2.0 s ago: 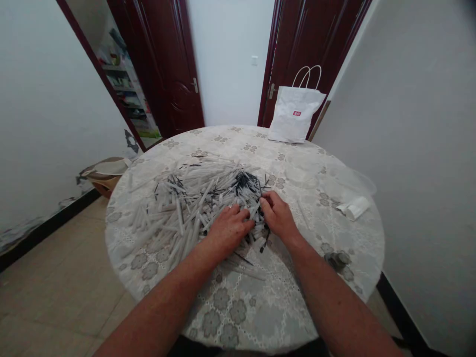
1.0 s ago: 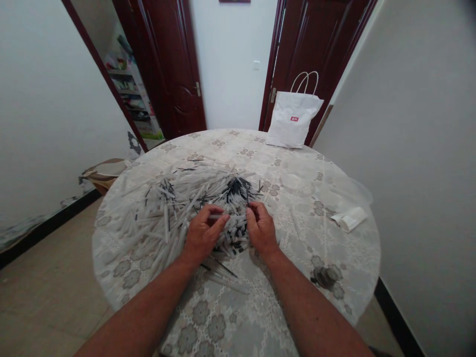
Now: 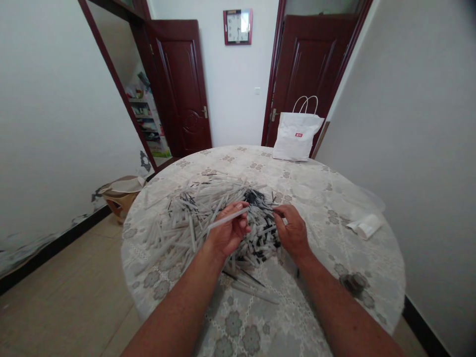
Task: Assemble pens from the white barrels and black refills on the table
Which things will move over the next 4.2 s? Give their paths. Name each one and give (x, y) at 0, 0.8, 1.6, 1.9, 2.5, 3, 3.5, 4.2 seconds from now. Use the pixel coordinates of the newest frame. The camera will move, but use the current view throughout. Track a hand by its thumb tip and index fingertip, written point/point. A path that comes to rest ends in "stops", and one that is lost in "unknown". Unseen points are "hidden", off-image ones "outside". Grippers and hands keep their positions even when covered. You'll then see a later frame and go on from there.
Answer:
white pen barrel: (228, 218) hidden (226, 203) (232, 207) (233, 209) (232, 207) (234, 210) (247, 212)
left hand: (245, 208)/(246, 205) (218, 208)/(221, 197) (212, 205)/(214, 202) (216, 209)/(220, 205) (219, 212)/(224, 209) (217, 214)/(222, 208) (220, 216)/(225, 211) (228, 217)/(233, 213)

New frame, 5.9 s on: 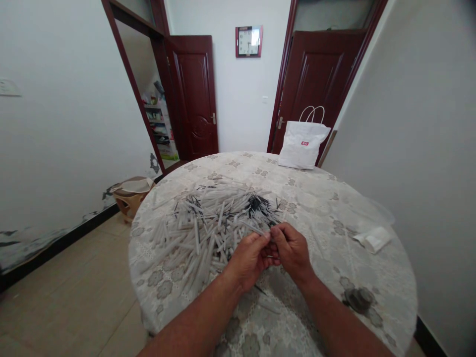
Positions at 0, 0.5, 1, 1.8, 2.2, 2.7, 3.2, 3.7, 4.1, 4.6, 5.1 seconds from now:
white pen barrel: (253, 229) (243, 226) (242, 223) (240, 220) (244, 221) (242, 221) (239, 223) (241, 225) (237, 224) stops
black-framed eyeglasses: hidden hidden (255, 275) (365, 256) (363, 257) (359, 256) stops
left hand: (270, 232)/(270, 243) (256, 227)/(258, 231) (252, 222)/(254, 225) (251, 222)/(251, 227) (256, 225)/(254, 228) (255, 225)/(253, 229) (253, 224)/(252, 225) (254, 226)/(253, 225) (253, 225)/(253, 225) (251, 224)/(252, 224) (249, 222)/(250, 222)

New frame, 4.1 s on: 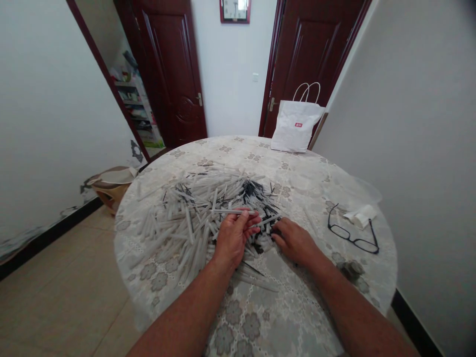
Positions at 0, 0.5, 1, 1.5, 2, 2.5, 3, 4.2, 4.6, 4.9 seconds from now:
white pen barrel: (231, 211) (231, 212) (228, 209) (236, 211) (237, 215) (238, 215) (240, 216) stops
left hand: (249, 211)/(248, 211) (247, 211)/(247, 210) (245, 209)/(245, 208) (251, 213)/(251, 211) (255, 216)/(255, 213) (256, 217)/(257, 215) (259, 219)/(259, 216) stops
right hand: (274, 235)/(274, 233) (278, 230)/(277, 232) (268, 206)/(263, 203) (263, 219)/(262, 215) (264, 220)/(262, 216) (265, 220)/(262, 219) (266, 222)/(264, 222) (267, 223)/(264, 221) (267, 223)/(265, 227) (268, 222)/(268, 234)

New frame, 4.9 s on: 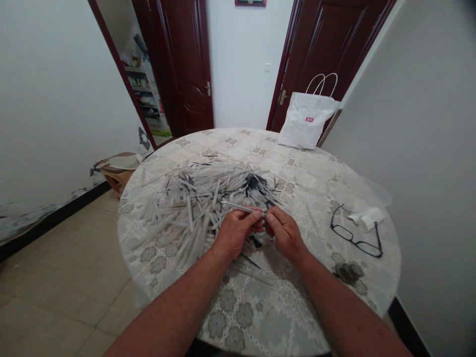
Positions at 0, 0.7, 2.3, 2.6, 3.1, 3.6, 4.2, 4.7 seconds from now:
white pen barrel: (244, 208) (248, 205) (277, 201) (274, 200) (273, 201) (270, 203) (253, 209) (249, 207)
left hand: (261, 213)/(261, 213) (264, 212)/(264, 215) (249, 203)/(246, 190) (251, 204)/(249, 203) (252, 207)/(254, 202) (250, 205)/(253, 201) (235, 194)/(237, 192) (238, 195)/(240, 197)
right hand: (268, 216)/(268, 228) (267, 217)/(267, 225) (300, 200)/(295, 200) (301, 200)/(297, 200) (300, 200)/(296, 199) (297, 200)/(293, 201) (262, 219)/(258, 214) (259, 218)/(256, 222)

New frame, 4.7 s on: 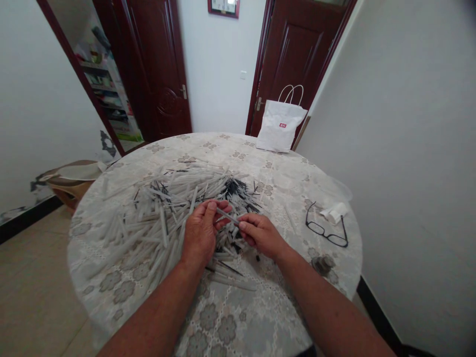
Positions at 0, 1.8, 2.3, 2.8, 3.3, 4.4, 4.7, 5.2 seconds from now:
white pen barrel: (227, 215) (282, 191) (289, 192) stops
white pen barrel: hidden hidden hidden (251, 218) (247, 218) (220, 212) (221, 211) (214, 209)
black pen refill: hidden hidden hidden hidden hidden hidden (254, 205) (262, 197)
left hand: (216, 203)/(219, 205) (240, 227)/(245, 226) (240, 228)/(246, 225) (243, 226)/(244, 221) (244, 226)/(245, 224) (228, 211)/(225, 213) (229, 211)/(225, 214) (220, 208)/(217, 210)
right hand: (239, 224)/(237, 229) (288, 199)/(289, 196) (285, 204)/(283, 204) (261, 203)/(260, 205) (257, 206)/(255, 207) (264, 211)/(264, 209) (260, 210)/(260, 211) (277, 200)/(275, 201)

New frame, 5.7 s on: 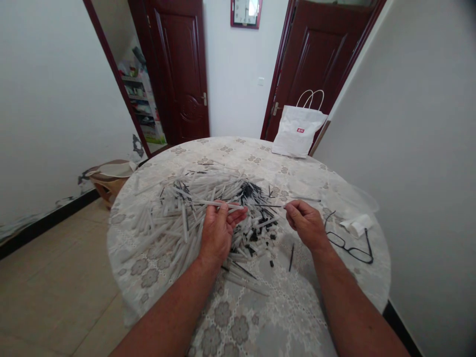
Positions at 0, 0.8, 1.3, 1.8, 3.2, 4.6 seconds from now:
white pen barrel: (225, 205) (231, 206) (235, 208) (223, 202) (253, 218) (240, 209)
black pen refill: (270, 205) (274, 199) (278, 198) (271, 205) hidden hidden
left hand: (227, 202)/(225, 206) (237, 208)/(232, 200) (240, 210)/(236, 200) (216, 199)/(224, 201) (250, 213)/(257, 218) (241, 208)/(242, 209)
right hand: (287, 207)/(288, 213) (291, 203)/(290, 208) (292, 201)/(290, 207) (287, 206)/(287, 213) (273, 226)/(278, 235) (279, 239)/(273, 239)

